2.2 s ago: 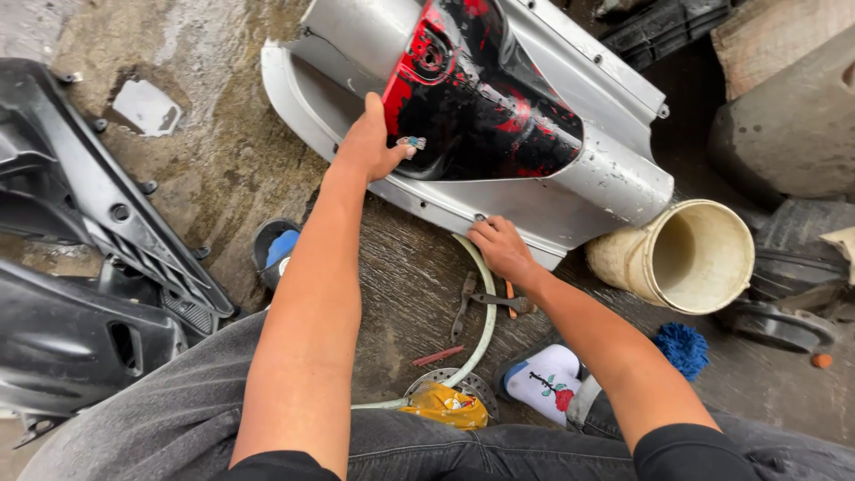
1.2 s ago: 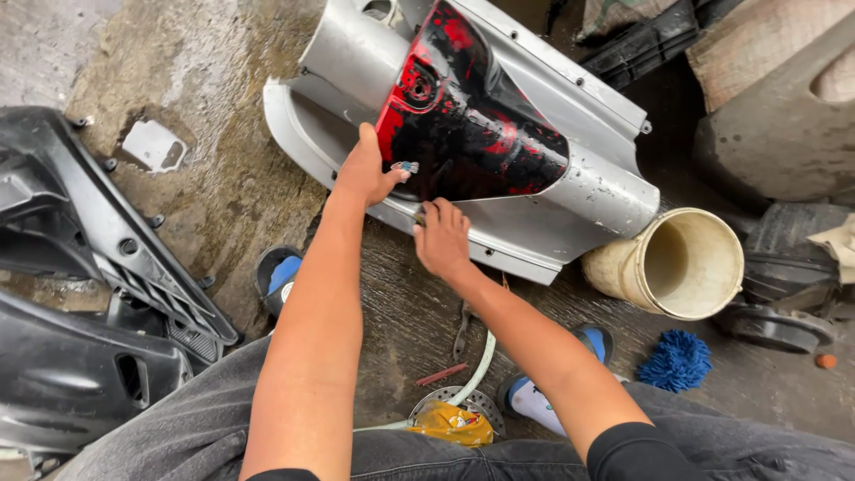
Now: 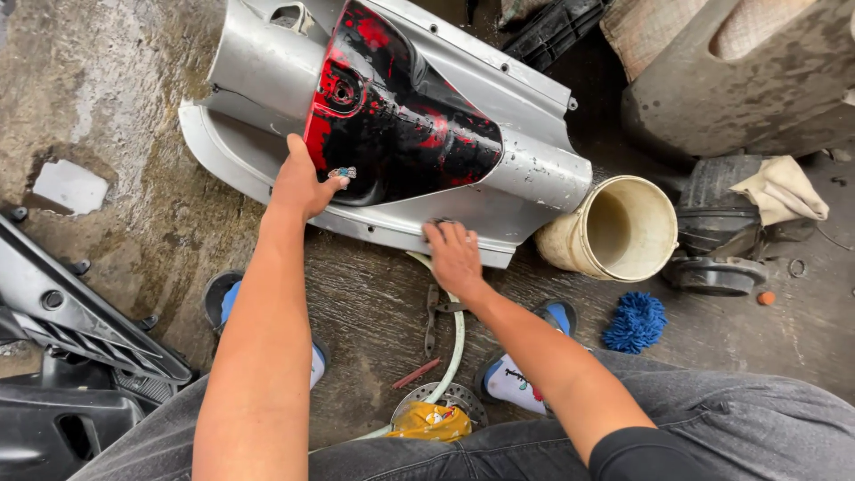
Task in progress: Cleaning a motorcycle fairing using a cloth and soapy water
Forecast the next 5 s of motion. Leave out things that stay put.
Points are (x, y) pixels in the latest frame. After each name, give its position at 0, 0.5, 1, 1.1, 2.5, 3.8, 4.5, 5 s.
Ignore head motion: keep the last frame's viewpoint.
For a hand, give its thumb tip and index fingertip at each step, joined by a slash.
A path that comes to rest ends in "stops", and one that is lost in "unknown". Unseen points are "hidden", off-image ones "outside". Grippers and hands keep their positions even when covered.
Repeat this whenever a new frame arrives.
wet pinkish-grey cloth: (442, 223) (419, 213) (393, 201) (396, 192) hidden (415, 163) (367, 207) (463, 227)
right hand: (431, 243)/(425, 227) (464, 246)/(462, 238) (392, 217)/(381, 204) (393, 201)/(386, 194) (417, 105)/(429, 99) (410, 170)/(418, 129) (371, 225)/(357, 214) (459, 244)/(448, 230)

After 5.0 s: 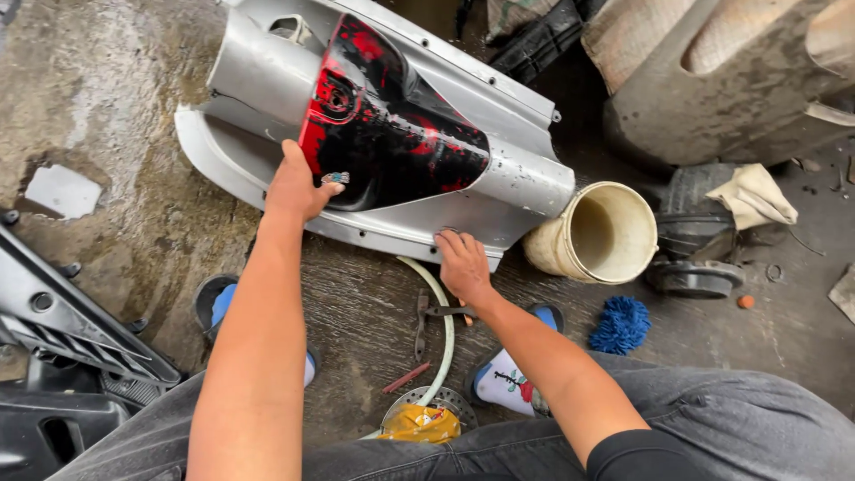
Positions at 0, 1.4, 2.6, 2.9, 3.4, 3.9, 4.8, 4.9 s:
silver fairing with black and red panel: (387, 140) (383, 139) (390, 151) (421, 161) (402, 143) (374, 150) (423, 181) (423, 181)
wet pinkish-grey cloth: (450, 231) (401, 235) (588, 97) (545, 99) (469, 101) (387, 103) (528, 57) (534, 62)
left hand: (338, 190)/(289, 148) (341, 191)/(294, 148) (350, 139)/(326, 88) (378, 122)/(385, 64) (317, 211)/(314, 182) (334, 184)/(327, 173) (440, 118)/(426, 123) (444, 112)/(431, 116)
right hand: (447, 249)/(435, 234) (399, 256)/(390, 240) (569, 124)/(572, 105) (513, 86)/(526, 115) (496, 112)/(503, 135) (365, 83)/(382, 113) (581, 35)/(601, 13) (589, 38)/(608, 12)

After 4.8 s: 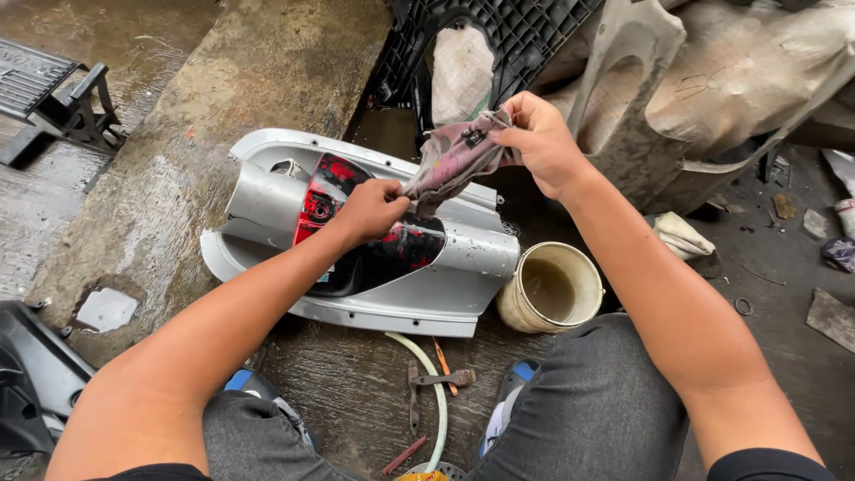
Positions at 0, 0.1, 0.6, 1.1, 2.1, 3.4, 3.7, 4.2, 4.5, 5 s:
silver fairing with black and red panel: (371, 240) (371, 240) (371, 240) (371, 240) (377, 231) (390, 187) (395, 158) (382, 178) (374, 207) (365, 241)
wet pinkish-grey cloth: (457, 156) (461, 159) (441, 169) (480, 200) (558, 300) stops
left hand: (409, 206)/(400, 212) (409, 201)/(401, 205) (417, 148)/(416, 153) (451, 199)/(460, 191) (240, 143)/(211, 128) (200, 142)/(207, 151) (157, 115)/(178, 131) (152, 150)/(185, 158) (154, 149)/(187, 174) (143, 204)/(197, 215)
right hand: (483, 139)/(492, 125) (488, 140)/(495, 124) (432, 201)/(433, 154) (493, 217)/(468, 202) (525, 205)/(531, 201) (536, 202)/(537, 188) (546, 209)/(544, 189) (530, 247)/(539, 244) (513, 280)/(518, 272) (508, 314)/(510, 307)

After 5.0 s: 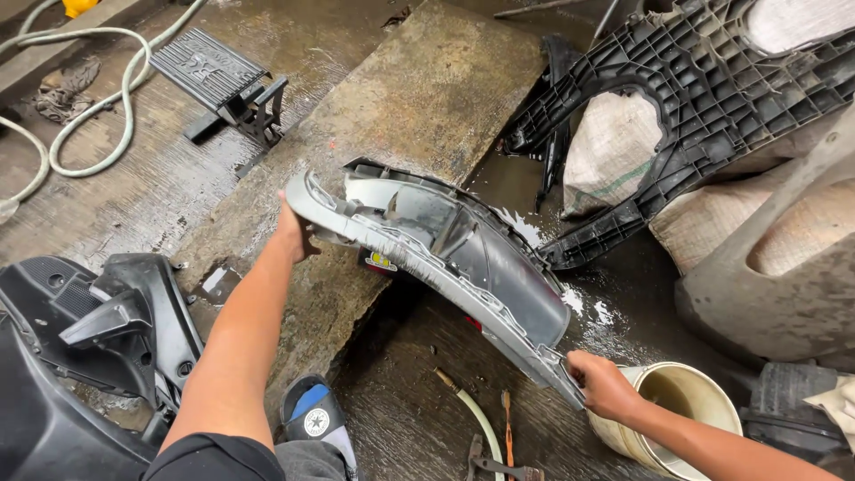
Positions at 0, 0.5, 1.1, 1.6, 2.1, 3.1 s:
silver fairing with black and red panel: (448, 267) (445, 264) (446, 274) (429, 284) (437, 267) (498, 255)
left hand: (277, 187)/(314, 205) (278, 173)/(319, 192) (323, 215)/(294, 218) (300, 240)/(265, 235) (297, 279)/(281, 271) (366, 269)/(334, 259)
right hand: (576, 387)/(580, 379) (571, 377)/(574, 369) (569, 406)/(561, 383) (515, 248)/(542, 214) (530, 251)/(553, 226) (600, 241)/(620, 212)

